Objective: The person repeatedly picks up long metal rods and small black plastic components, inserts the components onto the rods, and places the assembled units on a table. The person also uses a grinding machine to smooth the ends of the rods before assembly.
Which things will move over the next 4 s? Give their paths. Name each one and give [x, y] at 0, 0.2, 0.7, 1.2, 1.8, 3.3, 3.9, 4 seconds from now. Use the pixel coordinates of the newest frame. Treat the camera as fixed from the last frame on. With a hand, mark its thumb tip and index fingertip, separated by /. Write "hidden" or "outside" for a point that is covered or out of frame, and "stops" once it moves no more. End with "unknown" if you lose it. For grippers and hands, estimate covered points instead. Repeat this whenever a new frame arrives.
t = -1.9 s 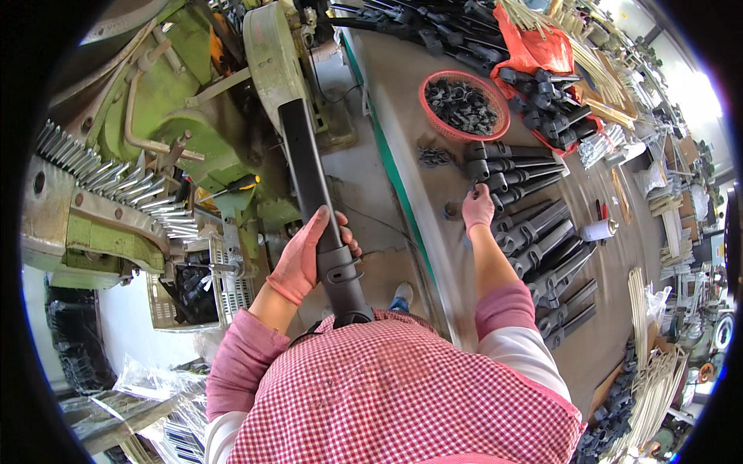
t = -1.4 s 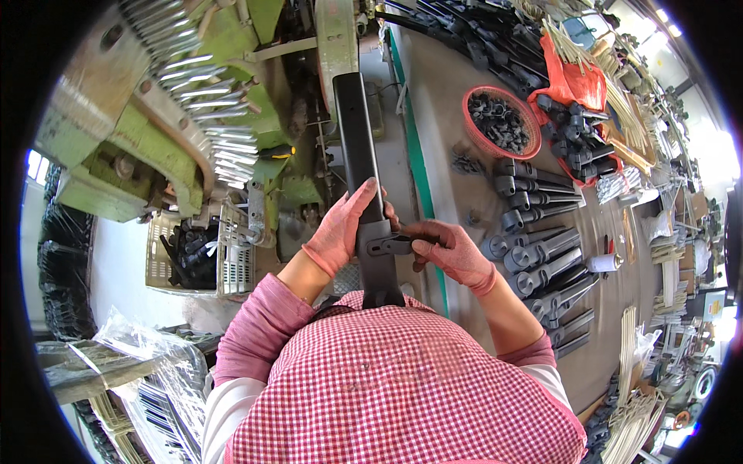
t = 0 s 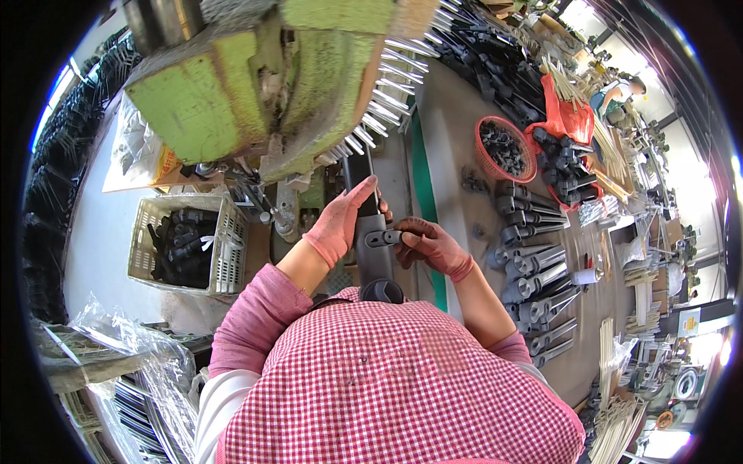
black metal rod with grey plastic joint: [366, 209] [371, 205] [385, 195] [387, 195] [380, 208] [263, 167] [256, 184] [257, 183]
small black plastic clip: [389, 238] [410, 229] [421, 208] [418, 208] [427, 228] hidden [288, 195] [289, 195]
left hand: [370, 179]/[377, 190] [377, 178]/[380, 192] [406, 199]/[402, 191] [409, 202]/[405, 191] [389, 185]/[391, 194] [258, 181]/[274, 183] [248, 166]/[250, 177] [250, 166]/[251, 177]
right hand: [407, 233]/[395, 231] [425, 228]/[415, 227] [431, 219]/[422, 210] [425, 224]/[421, 206] [431, 232]/[422, 224] [279, 194]/[286, 196] [282, 222]/[300, 198] [282, 223]/[300, 199]

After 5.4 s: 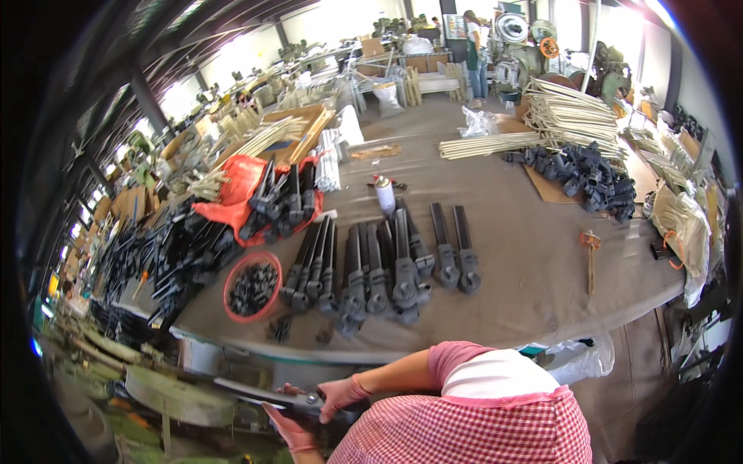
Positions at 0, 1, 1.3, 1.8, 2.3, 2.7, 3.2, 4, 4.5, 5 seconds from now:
black metal rod with grey plastic joint: [290, 403] [315, 281] [325, 267] [322, 262] [306, 250] [318, 227] [258, 189] [253, 196] stops
black metal rod with grey plastic joint: [466, 249] [466, 249] [466, 249] [466, 249] [466, 249] [466, 249] [466, 249] [466, 249] [464, 246] [326, 366]
small black plastic clip: [313, 400] hidden hidden [353, 283] [338, 276] [331, 247] hidden hidden hidden hidden
left hand: [272, 402]/[285, 394] [310, 266]/[309, 267] [319, 246]/[317, 247] [321, 247]/[320, 246] [301, 235]/[305, 239] [328, 267]/[323, 257] [256, 208]/[261, 207] [292, 257]/[294, 257] [361, 291]/[367, 290] [319, 357]/[327, 353]
right hand: [325, 421]/[319, 405] [427, 210]/[431, 205] [475, 114]/[480, 100] [345, 299]/[359, 282] [331, 292]/[347, 279] [311, 253]/[334, 253] [373, 262]/[381, 264] [477, 280]/[493, 282] [457, 273]/[458, 273] [370, 378]/[366, 379]

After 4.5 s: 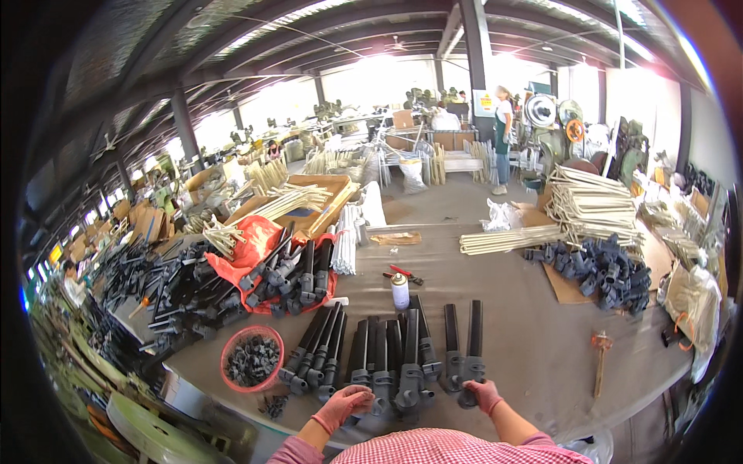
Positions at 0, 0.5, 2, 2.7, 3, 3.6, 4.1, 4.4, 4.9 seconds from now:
black metal rod with grey plastic joint: [474, 354] [318, 459] outside outside outside hidden hidden hidden hidden
left hand: [363, 393]/[369, 392] [312, 448]/[321, 445] [307, 463]/outside outside outside unknown
right hand: [464, 381]/[464, 379] outside outside outside outside outside outside outside outside

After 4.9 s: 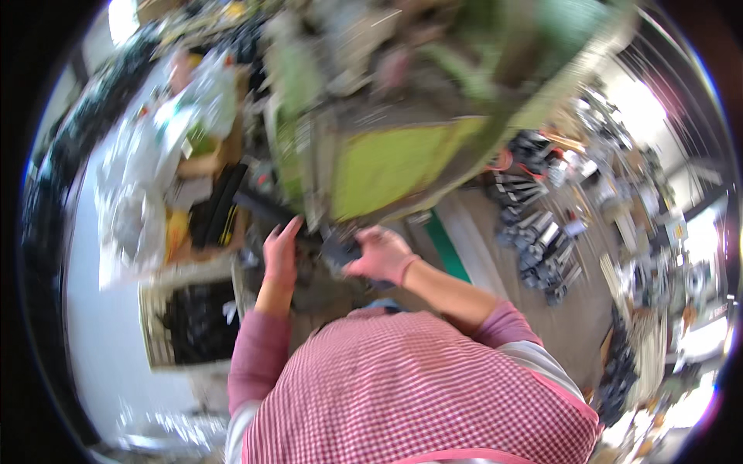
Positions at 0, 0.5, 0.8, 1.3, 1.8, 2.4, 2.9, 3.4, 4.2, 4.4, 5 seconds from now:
black metal rod with grey plastic joint: [308, 232] [376, 239] [413, 242] [516, 241] [566, 225] [551, 136] [546, 154] stops
black metal rod with grey plastic joint: [565, 282] [565, 282] [565, 282] [565, 282] [565, 282] [565, 282] [565, 282] [570, 282] [462, 232] [456, 226] [490, 222]
small black plastic clip: hidden hidden hidden [503, 274] [550, 250] hidden hidden hidden hidden hidden hidden
left hand: [295, 219]/[295, 225] [264, 205]/[278, 202] [303, 264]/[314, 270] [499, 198]/[496, 203] [542, 266]/[536, 251] [534, 144]/[534, 134] [527, 163]/[529, 153] [535, 196]/[535, 194] [446, 228]/[455, 238] [438, 227]/[447, 237] [477, 209]/[481, 221]
right hand: [346, 271]/[355, 244] [341, 263]/[362, 214] [408, 281]/[426, 255] [503, 287]/[498, 281] [544, 247]/[543, 251] [548, 259]/[546, 262] [553, 304]/[558, 313] [554, 292]/[553, 297] [472, 205]/[472, 200] [467, 203]/[468, 196] [481, 213]/[480, 205]

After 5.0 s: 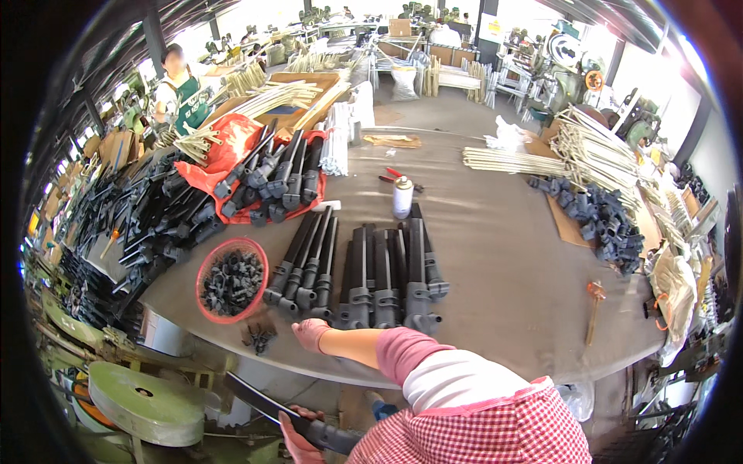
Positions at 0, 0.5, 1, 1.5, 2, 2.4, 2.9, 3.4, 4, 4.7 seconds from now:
black metal rod with grey plastic joint: [296, 421] [301, 415] outside outside outside outside outside outside [289, 321] [240, 170]
small black plastic clip: hidden [360, 418] outside outside outside outside outside [277, 456] [310, 343] hidden
left hand: [278, 411]/[296, 409] [271, 409]/[294, 405] outside outside outside outside outside outside outside outside
right hand: [304, 341]/[296, 331] [369, 411]/[358, 413] outside outside outside outside outside outside [299, 364]/[303, 356] [432, 268]/[453, 258]

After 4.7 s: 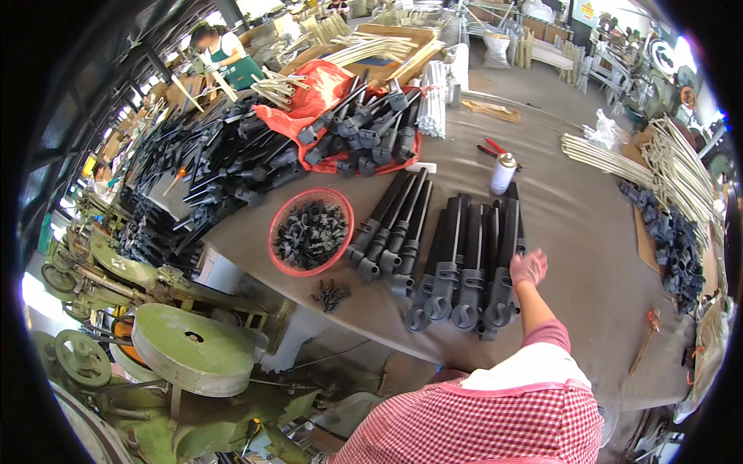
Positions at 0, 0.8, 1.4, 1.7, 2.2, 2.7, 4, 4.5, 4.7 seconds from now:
black metal rod with grey plastic joint: [505, 264] [463, 279] [310, 398] [315, 402] [293, 431] [302, 463] outside outside outside
small black plastic clip: hidden hidden hidden [372, 286] [338, 435] [318, 450] hidden outside outside
left hand: [327, 439]/[334, 443] [351, 367]/[361, 364] [304, 392]/[312, 383] [319, 400]/[329, 390] [285, 425]/[299, 416] [281, 456]/[287, 454] outside outside outside
right hand: [519, 255]/[541, 249] [453, 289]/[454, 277] [357, 297]/[348, 286] [369, 294]/[370, 283] [345, 430]/[335, 423] outside/[323, 439] outside outside outside

